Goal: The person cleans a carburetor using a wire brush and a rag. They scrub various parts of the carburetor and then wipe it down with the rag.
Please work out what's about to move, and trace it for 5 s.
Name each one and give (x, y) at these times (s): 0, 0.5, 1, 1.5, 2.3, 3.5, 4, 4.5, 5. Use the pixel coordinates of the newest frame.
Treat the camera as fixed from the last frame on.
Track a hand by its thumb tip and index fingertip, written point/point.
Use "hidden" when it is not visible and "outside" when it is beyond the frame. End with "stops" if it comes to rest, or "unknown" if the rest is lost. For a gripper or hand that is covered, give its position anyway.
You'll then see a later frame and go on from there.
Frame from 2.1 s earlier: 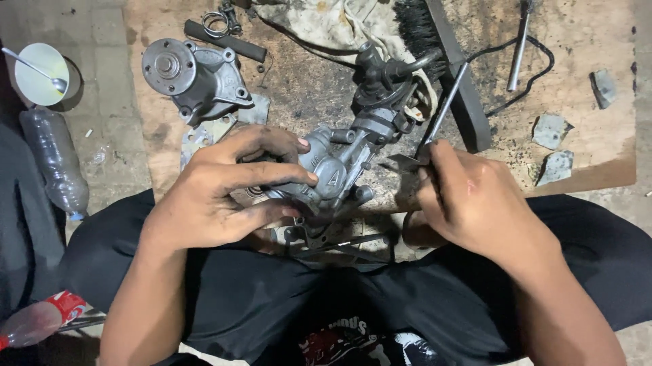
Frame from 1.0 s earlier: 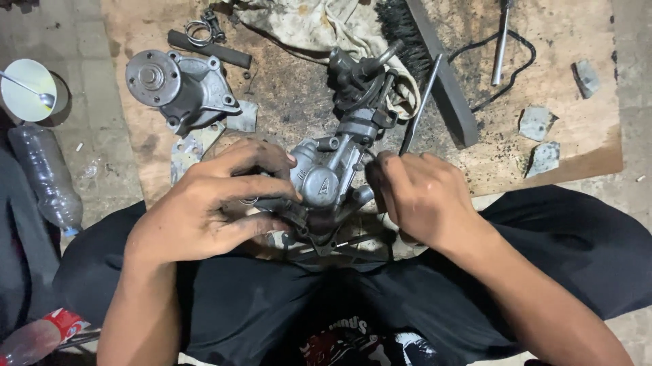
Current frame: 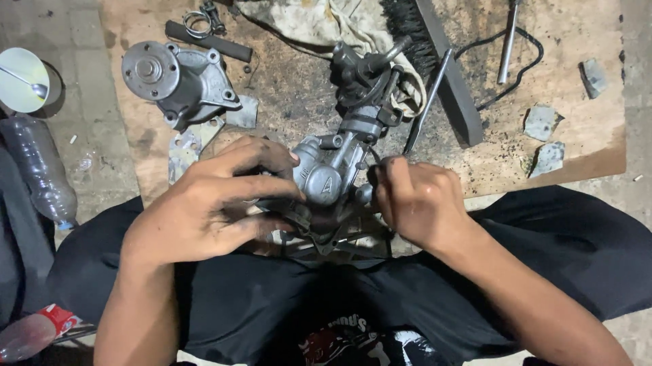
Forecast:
grey metal carburetor assembly: (344, 153) (344, 154) (343, 154) (348, 155) (343, 153) (329, 149) stops
small flat metal scraper blade: (375, 156) (378, 157) (381, 157) (373, 168) (377, 147) (385, 147) (388, 147) stops
left hand: (274, 233)/(296, 196) (272, 235)/(294, 201) (272, 235)/(294, 202) (272, 233)/(297, 201) (280, 222)/(313, 188) (274, 252)/(318, 207) (294, 250)/(323, 202) (287, 244)/(320, 204) (263, 245)/(314, 210)
right hand: (389, 175)/(392, 174) (387, 175)/(396, 175) (393, 170)/(400, 175) (391, 174)/(396, 190) (413, 171)/(399, 144) (432, 159)/(404, 144) (430, 142)/(414, 148) (435, 170)/(405, 142) (425, 162)/(410, 149)

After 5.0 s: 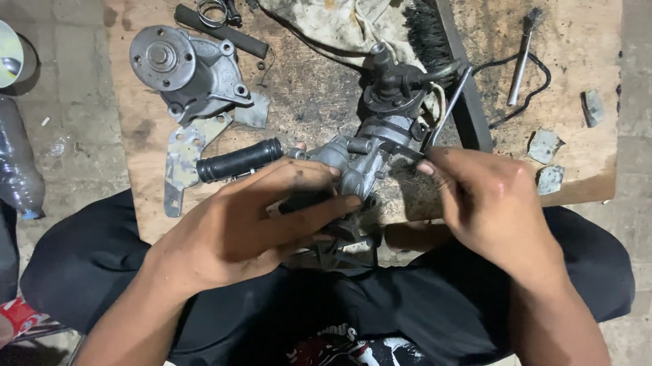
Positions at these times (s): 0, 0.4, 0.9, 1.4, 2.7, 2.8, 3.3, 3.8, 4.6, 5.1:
grey metal carburetor assembly: (364, 156) (363, 156) (388, 156) (399, 161) (404, 164) (404, 163) (404, 164) (401, 163) (399, 164) (396, 157)
small flat metal scraper blade: (409, 153) (400, 166) (406, 162) (415, 167) (421, 169) (418, 169) (420, 166) (420, 170) (427, 178) (418, 171)
left hand: (290, 255)/(336, 217) (309, 243)/(337, 220) (361, 234)/(376, 221) (390, 258)/(406, 246) (383, 255)/(396, 237) (383, 260)/(398, 238) (383, 259)/(397, 241) (378, 258)/(400, 243) (378, 259)/(398, 246) (378, 247)/(379, 226)
right hand: (443, 172)/(430, 158) (440, 184)/(423, 161) (420, 179)/(425, 184) (421, 191)/(434, 204) (434, 189)/(434, 195) (431, 196)/(428, 198) (434, 191)/(441, 197) (427, 188)/(433, 206) (443, 188)/(442, 206) (442, 181)/(441, 172)

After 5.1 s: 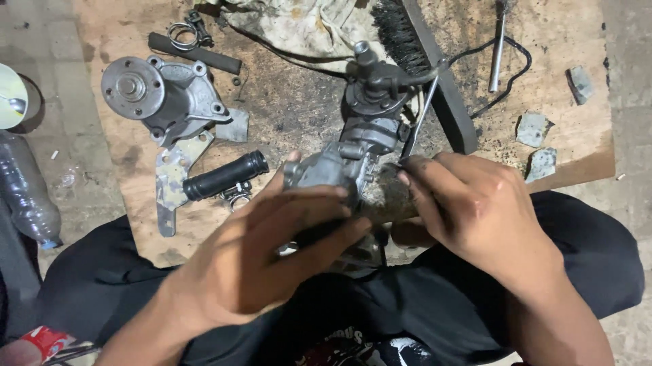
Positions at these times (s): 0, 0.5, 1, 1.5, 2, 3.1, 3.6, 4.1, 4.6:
small flat metal scraper blade: (392, 168) (385, 150) (383, 157) (377, 167) (377, 168) (380, 162) (379, 164) (380, 159) (377, 166)
left hand: (349, 249)/(347, 228) (356, 256)/(353, 231) (358, 247)/(363, 227) (357, 253)/(364, 230) (358, 254)/(363, 230) (354, 261)/(365, 233) (358, 256)/(365, 233) (353, 259)/(365, 236) (358, 255)/(361, 229)
right hand: (417, 175)/(415, 166) (404, 168)/(397, 158) (405, 171)/(397, 161) (400, 184)/(391, 166) (402, 183)/(390, 172) (398, 172)/(394, 166) (402, 183)/(392, 165) (404, 163)/(396, 162) (396, 187)/(385, 164)

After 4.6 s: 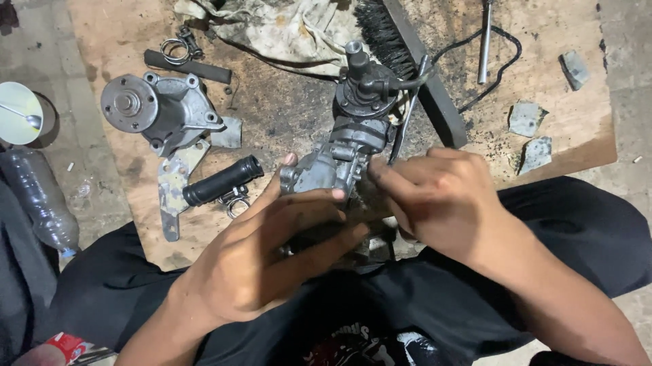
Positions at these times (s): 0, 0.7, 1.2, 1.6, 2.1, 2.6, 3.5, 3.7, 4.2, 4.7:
grey metal carburetor assembly: (346, 159) (347, 160) (345, 160) (347, 161) (339, 158) (335, 158) (344, 155) (346, 155) (341, 162) (329, 156)
small flat metal scraper blade: (367, 166) (368, 159) (366, 163) (368, 165) (397, 142) (402, 132) (430, 87) (414, 107) (378, 170) (366, 169)
left hand: (346, 252)/(346, 227) (343, 254)/(351, 228) (345, 255)/(348, 230) (346, 253)/(352, 232) (322, 247)/(341, 231) (313, 251)/(340, 230) (312, 248)/(340, 224) (314, 250)/(342, 225) (277, 236)/(301, 204) (258, 233)/(290, 205)
right hand: (388, 185)/(374, 163) (395, 164)/(386, 163) (383, 178)/(377, 166) (399, 184)/(381, 159) (426, 146)/(428, 159) (418, 143)/(422, 135) (453, 101)/(448, 93) (434, 114)/(428, 105) (399, 176)/(400, 168) (388, 180)/(391, 168)

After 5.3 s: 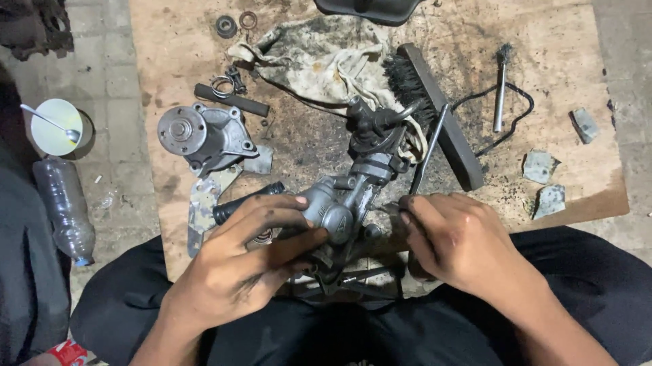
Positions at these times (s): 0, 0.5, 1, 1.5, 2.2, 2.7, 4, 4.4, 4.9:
grey metal carburetor assembly: (356, 191) (361, 200) (359, 200) (357, 201) (351, 204) (352, 200) (336, 204) (335, 209) (315, 193)
small flat metal scraper blade: (388, 209) (397, 194) (393, 193) (388, 193) (403, 189) (409, 193) (311, 265) (315, 271) (330, 259)
left hand: (305, 266)/(318, 240) (290, 274)/(305, 245) (287, 269)/(303, 243) (285, 271)/(303, 245) (284, 279)/(298, 245) (288, 259)/(289, 226) (294, 286)/(273, 260) (286, 281)/(264, 256) (288, 278)/(263, 261)
right hand: (409, 218)/(417, 222) (412, 210)/(412, 197) (425, 212)/(414, 197) (418, 207)/(407, 198) (429, 205)/(424, 188) (432, 206)/(434, 193) (328, 279)/(332, 279) (329, 290)/(327, 282) (344, 283)/(344, 271)

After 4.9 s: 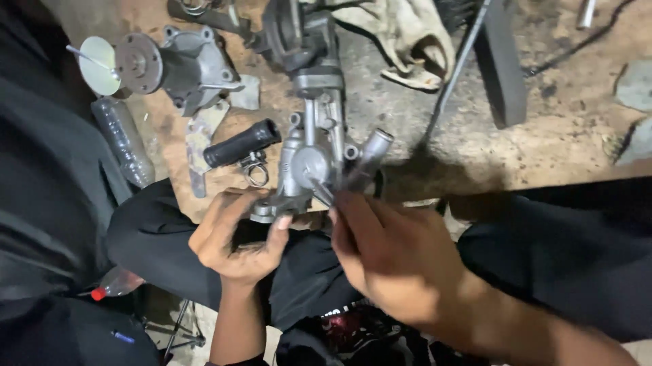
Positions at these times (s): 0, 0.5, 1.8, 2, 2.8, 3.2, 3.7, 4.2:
grey metal carburetor assembly: (318, 112) (337, 115) (333, 114) (333, 113) (339, 114) (338, 111) (341, 107) (294, 100)
small flat metal scraper blade: (323, 192) (333, 211) (325, 231) (332, 227) (341, 224) (339, 226) (355, 224) (369, 212)
left hand: (286, 210)/(259, 191) (296, 213)/(273, 189) (302, 216)/(287, 191) (302, 216)/(287, 192) (308, 217)/(294, 194) (307, 216)/(293, 193) (324, 213)/(308, 191) (321, 210)/(307, 188)
right hand: (340, 221)/(338, 208) (334, 240)/(340, 219) (329, 258)/(329, 237) (335, 253)/(331, 236) (345, 249)/(336, 228) (339, 251)/(332, 232) (362, 248)/(357, 231) (372, 231)/(375, 220)

